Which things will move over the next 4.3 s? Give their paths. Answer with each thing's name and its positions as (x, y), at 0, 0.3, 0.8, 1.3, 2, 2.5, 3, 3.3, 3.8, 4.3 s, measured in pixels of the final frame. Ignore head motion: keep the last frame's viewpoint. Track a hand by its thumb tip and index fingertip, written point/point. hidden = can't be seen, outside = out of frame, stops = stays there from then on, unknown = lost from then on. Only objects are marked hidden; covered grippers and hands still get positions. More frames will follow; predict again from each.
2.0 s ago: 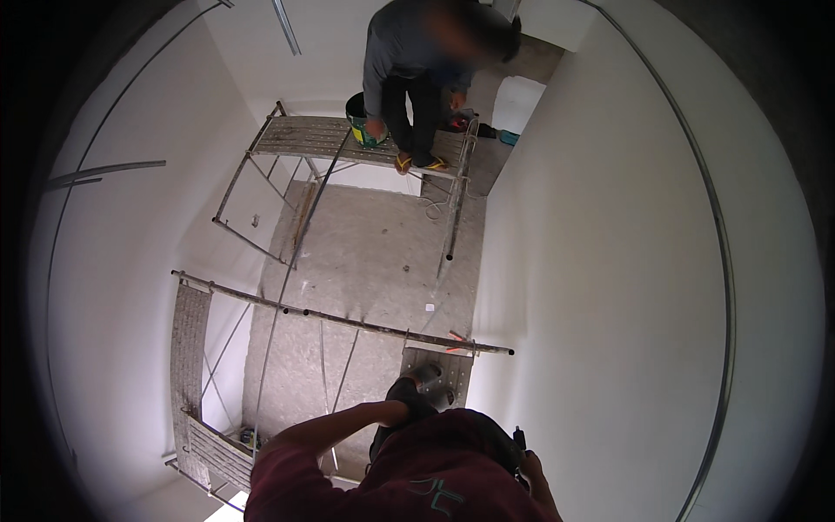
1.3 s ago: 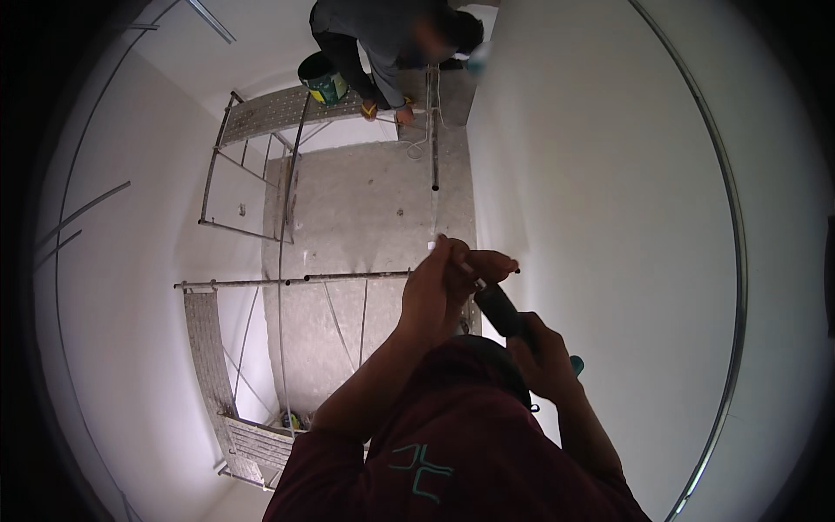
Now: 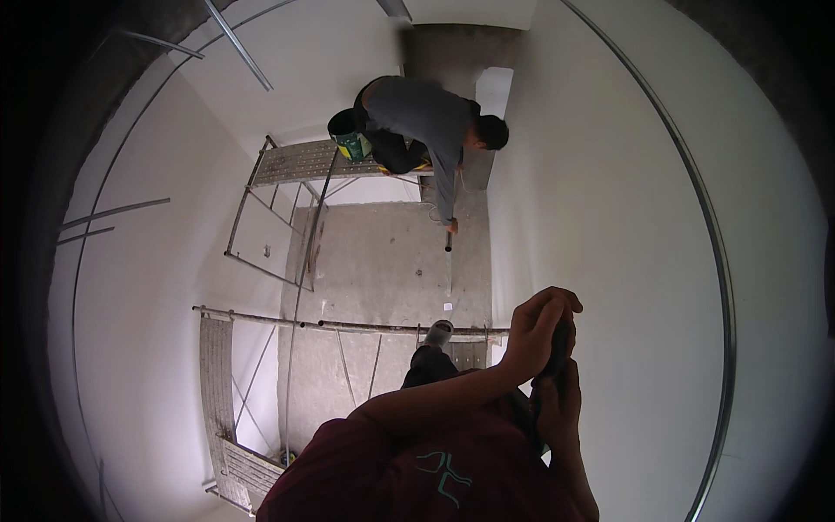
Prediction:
teal and black nail gun: (549, 378) (549, 350) (579, 363) (568, 362) (546, 422) (518, 411) (508, 421) (484, 403) (506, 405) (616, 430)
left hand: (558, 293)/(574, 305) (545, 196)/(544, 170) (413, 227)/(421, 236) (518, 132)/(555, 125) (695, 281)/(700, 279) (698, 273)/(703, 275) (717, 272)/(723, 266) (727, 273)/(727, 268) (720, 265)/(725, 258) (711, 277)/(713, 273)
right hand: (547, 380)/(547, 367) (552, 343)/(556, 324) (586, 347)/(585, 346) (573, 347)/(576, 347) (513, 413)/(520, 409) (480, 412)/(494, 417) (472, 413)/(485, 423) (448, 394)/(458, 407) (459, 392)/(491, 415) (540, 418)/(588, 450)

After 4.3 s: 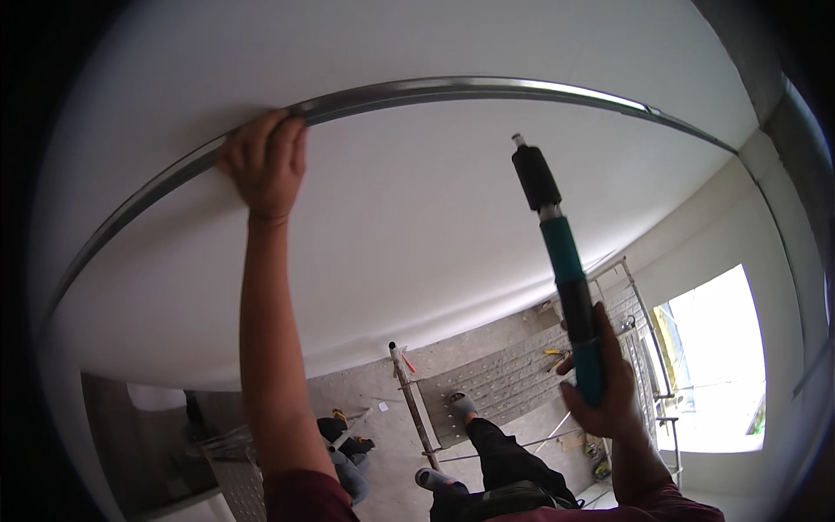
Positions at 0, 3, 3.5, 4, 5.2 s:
teal and black nail gun: (564, 261) (427, 142) (440, 119) (370, 476) (511, 424)
right hand: (567, 383)/(603, 304) (432, 155)/(435, 106) (403, 149)/(407, 104) (431, 517)/(397, 488) (521, 435)/(500, 425)

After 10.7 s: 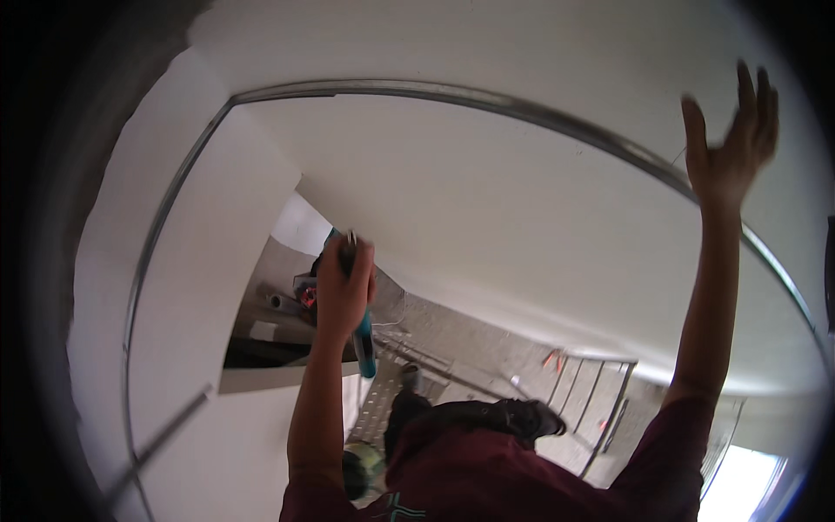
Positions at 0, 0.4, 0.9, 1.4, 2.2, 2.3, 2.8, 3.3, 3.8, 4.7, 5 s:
teal and black nail gun: (361, 320) (325, 209) (393, 345) (404, 491) (337, 509) (343, 506) (385, 507) outside outside outside (435, 508)
left hand: (369, 245)/(365, 251) (322, 134)/(328, 144) (381, 254)/(401, 269) (342, 388)/(348, 387) (379, 438)/(393, 438) (381, 435)/(394, 435) (385, 440)/(394, 437) (353, 425)/(357, 421) outside outside (512, 477)/(525, 483)

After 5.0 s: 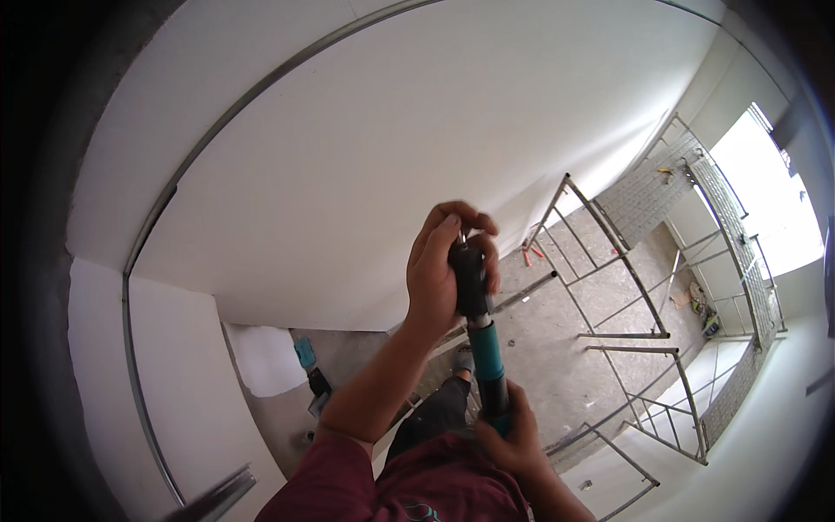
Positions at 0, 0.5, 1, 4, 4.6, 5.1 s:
teal and black nail gun: (484, 346) (479, 290) (467, 291) hidden (504, 453) (493, 454)
left hand: (451, 212)/(475, 211) (274, 68)/(270, 64) (271, 65)/(265, 64) (444, 222)/(468, 214) (494, 437)/(501, 439) (482, 440)/(488, 442)
right hand: (477, 425)/(495, 385) (480, 343)/(491, 317) (474, 337)/(481, 312) unknown

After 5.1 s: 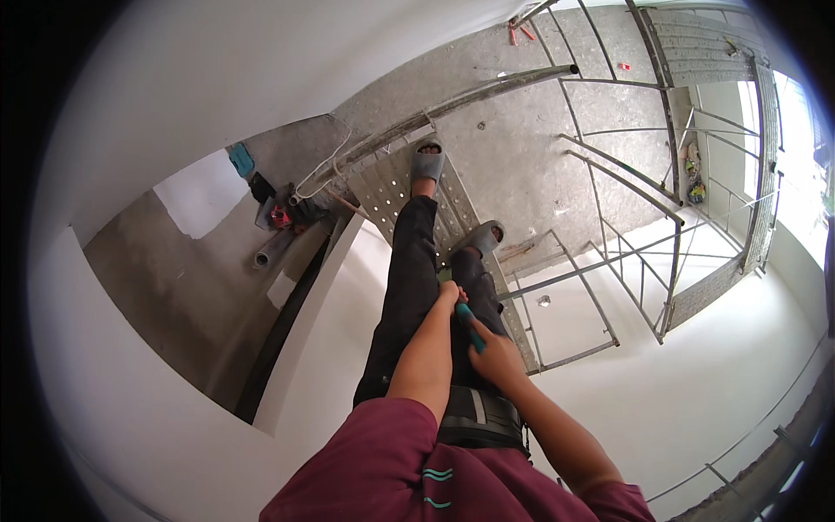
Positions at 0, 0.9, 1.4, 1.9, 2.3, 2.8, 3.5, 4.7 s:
teal and black nail gun: (467, 318) (458, 314) (457, 312) (460, 328) (466, 319) (518, 331) (550, 358) (479, 270)
left hand: (451, 280)/(458, 286) (447, 279)/(458, 287) (444, 274)/(453, 281) (442, 279)/(452, 291) (447, 259)/(461, 270) (474, 235)/(554, 269) (571, 406)/(591, 379) (460, 479)/(468, 487)
right hand: (476, 353)/(477, 324) (473, 359)/(476, 328) (469, 353)/(472, 324) (471, 367)/(475, 336) (477, 366)/(486, 333) (506, 355)/(525, 329) (518, 352)/(533, 319) (483, 242)/(459, 249)

